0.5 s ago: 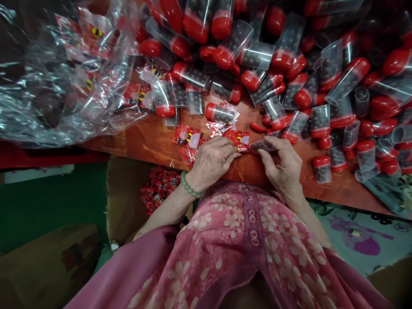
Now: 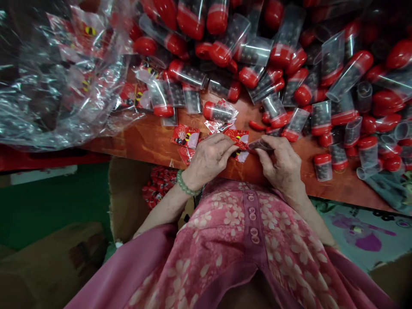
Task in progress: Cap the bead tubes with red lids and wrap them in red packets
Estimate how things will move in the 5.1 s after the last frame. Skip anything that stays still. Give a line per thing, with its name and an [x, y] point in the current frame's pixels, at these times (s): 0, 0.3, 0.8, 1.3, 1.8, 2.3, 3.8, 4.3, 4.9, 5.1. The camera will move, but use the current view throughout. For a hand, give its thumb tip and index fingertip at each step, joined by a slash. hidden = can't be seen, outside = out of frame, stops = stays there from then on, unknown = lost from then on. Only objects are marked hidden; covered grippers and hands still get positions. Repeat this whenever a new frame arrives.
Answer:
clear bead tube with red lid: [259, 146] [269, 151] [264, 160] [259, 162] [254, 164] [255, 159] [244, 141] [247, 142] [251, 153] [255, 159]
red printed packet: [238, 147] [235, 148] [229, 159] [230, 159] [231, 160] [231, 160] hidden [226, 119] [233, 128] [239, 136]
left hand: [239, 147]/[236, 149] [239, 153]/[235, 154] [246, 167]/[239, 161] [245, 168]/[241, 163] [246, 172]/[244, 164] [244, 165]/[246, 161] unknown
right hand: [259, 149]/[256, 141] [271, 154]/[281, 144] [267, 167]/[268, 156] [265, 169]/[262, 160] [257, 170]/[252, 164] [259, 162]/[261, 151] [242, 150]/[243, 154] [244, 152]/[243, 155] [249, 162]/[245, 165] [248, 167]/[247, 168]

